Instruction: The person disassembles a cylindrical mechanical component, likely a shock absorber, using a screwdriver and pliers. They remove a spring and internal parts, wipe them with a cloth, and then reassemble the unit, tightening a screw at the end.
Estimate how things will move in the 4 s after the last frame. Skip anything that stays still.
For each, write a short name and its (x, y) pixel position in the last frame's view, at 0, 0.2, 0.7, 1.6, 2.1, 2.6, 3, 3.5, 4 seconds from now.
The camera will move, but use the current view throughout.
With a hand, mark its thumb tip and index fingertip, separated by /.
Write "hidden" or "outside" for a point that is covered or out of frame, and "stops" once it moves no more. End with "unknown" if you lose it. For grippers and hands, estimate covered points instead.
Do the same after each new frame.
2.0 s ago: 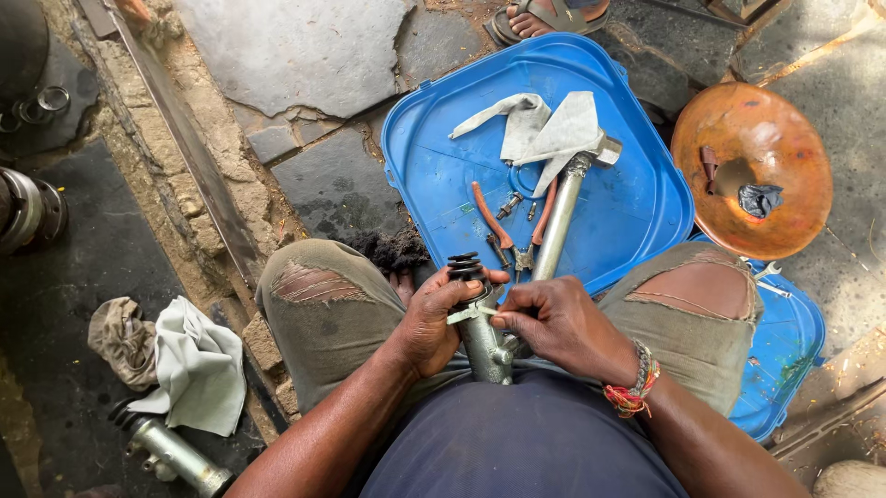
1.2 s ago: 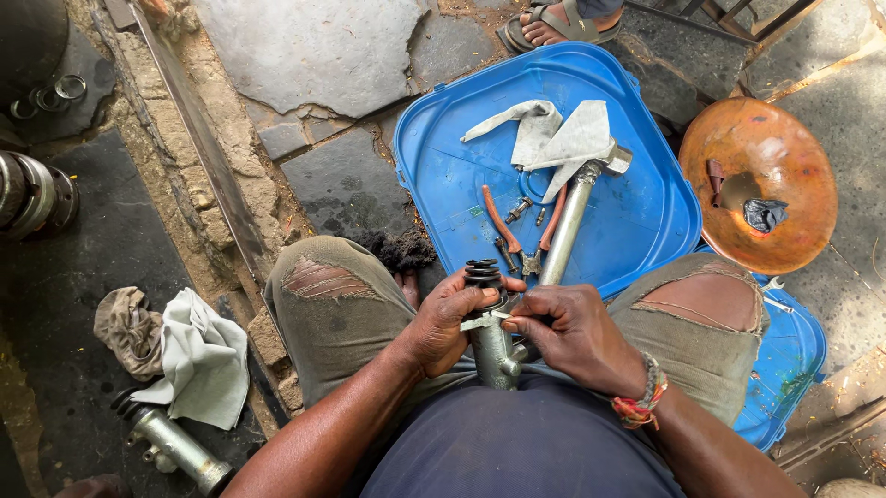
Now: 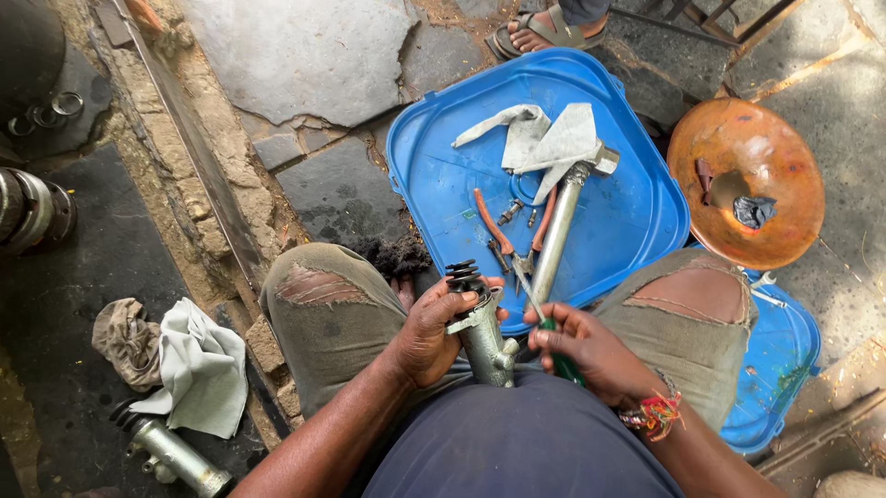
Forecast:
metal cylinder with black rubber boot: (479, 329) (483, 334) (478, 325) (487, 323) (458, 306) (461, 311) (461, 321) (462, 314) (461, 313)
green-handled screwdriver: (547, 329) (547, 322) (519, 333) (563, 230) (543, 239) (543, 330) (502, 307) (511, 292) (509, 296)
left hand: (474, 297)/(493, 284) (478, 302)/(498, 290) (456, 285)/(482, 279) (470, 292)/(485, 285) (423, 266)/(476, 270) (420, 267)/(481, 270) (430, 278)/(481, 278) (460, 307)/(473, 270) (458, 303)/(472, 270)
right hand: (538, 326)/(528, 316) (526, 331)/(519, 310) (502, 372)/(498, 334) (558, 242)/(565, 223) (541, 253)/(536, 231) (534, 332)/(547, 298) (516, 333)/(512, 300) (524, 317)/(525, 297) (517, 317)/(530, 311)

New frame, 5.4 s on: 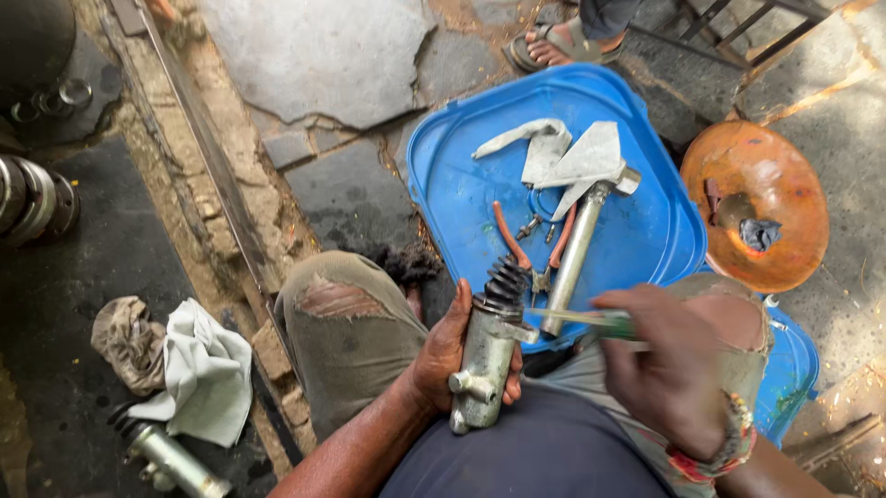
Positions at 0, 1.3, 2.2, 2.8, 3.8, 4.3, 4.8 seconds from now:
metal cylinder with black rubber boot: (491, 346) (496, 341) (495, 304) (491, 299) (473, 312) (486, 324) (488, 330)
green-handled screwdriver: (595, 321) (547, 331) (545, 321) (544, 330) (512, 214) stops
small white cloth scrap: (588, 160) (588, 160) (588, 160) (588, 160) (587, 153) (504, 272) (501, 291)
left hand: (454, 284)/(516, 336) (479, 309)/(510, 309) (511, 330)/(485, 273) (505, 330)/(477, 276) (484, 306)/(480, 279) (498, 326)/(502, 277) (507, 330)/(460, 263)
right hand: (601, 322)/(600, 302) (567, 363)/(578, 359) (557, 345)/(564, 333) (556, 350)/(568, 343) (561, 183)/(557, 180) (499, 301)/(509, 273) (503, 300)/(497, 292)

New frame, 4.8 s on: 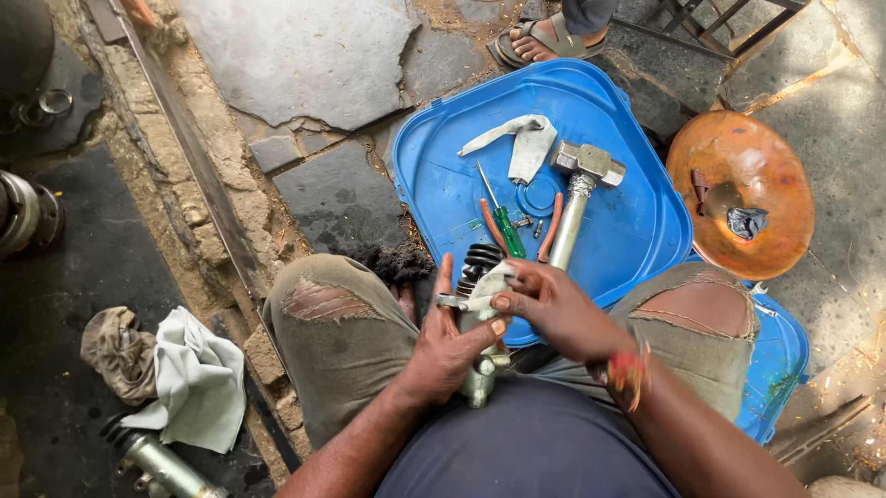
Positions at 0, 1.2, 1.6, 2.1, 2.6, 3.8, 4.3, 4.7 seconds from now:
metal cylinder with black rubber boot: (479, 326) (495, 314) (477, 321) (475, 319) (480, 322) (458, 296) (473, 222) (460, 200)
small white cloth scrap: (489, 288) (460, 322) (551, 269) (517, 317) (545, 283) (625, 249) (608, 251) (596, 252)
left hand: (497, 326)/(450, 260) (511, 344)/(430, 254) (494, 345)/(465, 246) (505, 343)/(477, 248) (499, 344)/(490, 257) (477, 300)/(424, 239) (489, 231)/(423, 164) (472, 212)/(412, 147)
right hand: (493, 296)/(487, 288) (505, 337)/(481, 319) (560, 280)/(552, 274) (527, 371)/(525, 358) (553, 282)/(555, 271) (622, 228)/(609, 217) (531, 221)/(519, 214) (536, 216)/(528, 215)

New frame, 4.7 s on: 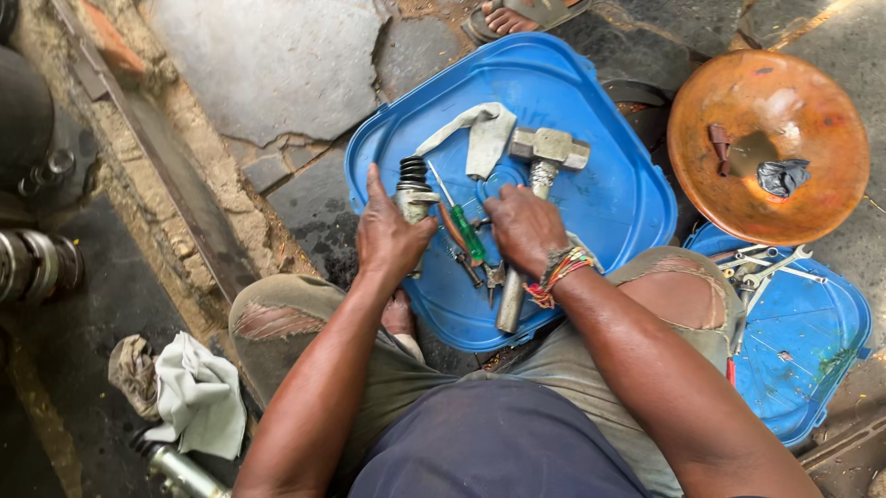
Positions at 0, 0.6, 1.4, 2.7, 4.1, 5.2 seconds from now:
metal cylinder with black rubber boot: (414, 210) (396, 217) (350, 218) stops
small white cloth scrap: (538, 255) (528, 255) (410, 194) (425, 297) (425, 293) (474, 240)
small metal bolt: (480, 221) (486, 193) (479, 211) (454, 272) (450, 272) (462, 242)
left hand: (428, 221)/(360, 164) (437, 218)/(399, 179) (419, 216)/(427, 204) (437, 224)/(427, 207) (435, 218)/(426, 203) (451, 256)/(456, 204)
right hand: (499, 216)/(492, 215) (505, 198)/(502, 208) (497, 229)/(497, 216) (469, 264)/(457, 292) (453, 274)/(449, 291) (484, 265)/(476, 268)

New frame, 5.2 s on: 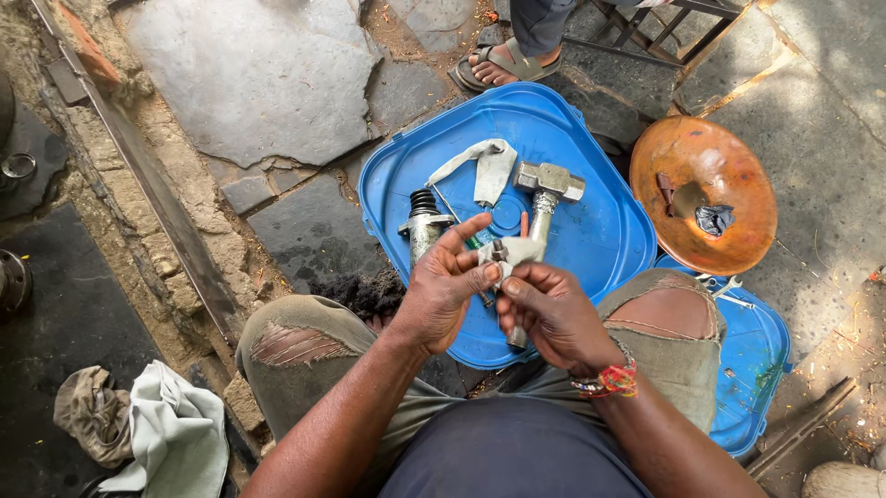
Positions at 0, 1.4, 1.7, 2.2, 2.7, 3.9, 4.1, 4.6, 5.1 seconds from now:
small white cloth scrap: (509, 255) (500, 246) (507, 251) (507, 294) (472, 237) (483, 257) (468, 244) (436, 220) (430, 229)
steel hammer: (540, 228) (540, 228) (540, 228) (540, 228) (540, 228) (540, 228) (540, 228) (535, 235) (684, 242)
small metal bolt: (500, 256) (482, 242) (490, 247) (510, 252) (525, 255) (516, 256) (522, 241) hidden hidden
left hand: (494, 268)/(486, 220) (483, 259)/(479, 208) (497, 262)/(486, 213) (498, 264)/(491, 241) (478, 244)/(473, 230) (485, 250)/(484, 244) (463, 234)/(471, 221) (427, 208)/(416, 197) (408, 217)/(399, 205)
right hand: (517, 279)/(507, 282) (511, 273)/(488, 287) (497, 285)/(515, 276) (529, 275)/(523, 256) (535, 268)/(519, 242) (535, 267)/(532, 262) (545, 252)/(542, 248) (517, 259)/(541, 247) (664, 277)/(646, 257)

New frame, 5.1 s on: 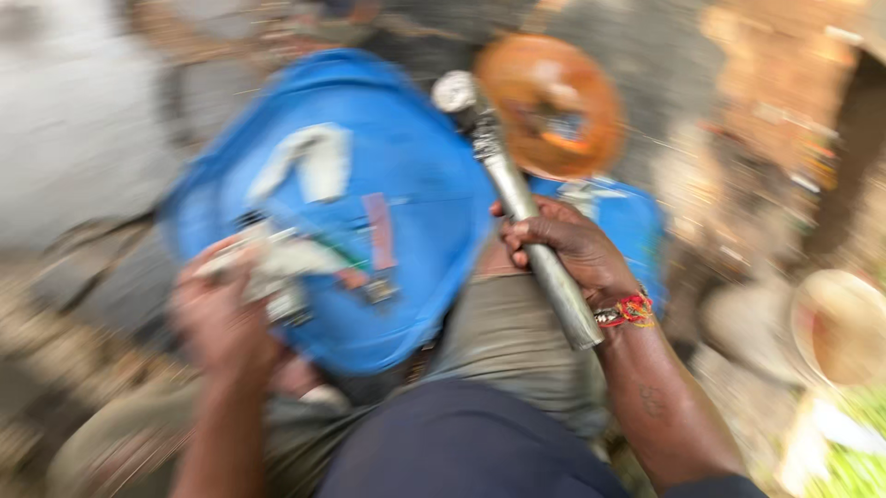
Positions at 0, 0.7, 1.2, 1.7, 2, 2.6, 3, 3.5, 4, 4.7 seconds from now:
small white cloth scrap: (277, 260) (302, 253) (364, 298) (389, 307) (292, 291) (370, 304) (373, 309) (370, 283) stops
steel hammer: (515, 194) (601, 255) hidden hidden hidden hidden hidden hidden hidden hidden
small metal bolt: hidden hidden hidden (408, 269) (394, 253) (389, 262) (385, 268) (380, 275) (386, 274) (384, 267)
left hand: (244, 258)/(228, 248) (258, 248)/(254, 236) (355, 286)/(343, 269) (396, 284)/(373, 262) (313, 286)/(300, 267) (371, 278)/(360, 274) (371, 280)/(361, 270) (378, 291)/(365, 254) (372, 284)/(367, 254) (362, 276)/(360, 261)
right hand: (516, 230)/(500, 211) (573, 335)/(575, 339) (594, 224)/(597, 216) (412, 287)/(402, 272) (401, 270)/(387, 276) (397, 309)/(399, 320) (397, 326)/(390, 314) (414, 268)/(405, 286) (407, 280)/(404, 270) (407, 270)/(403, 276)

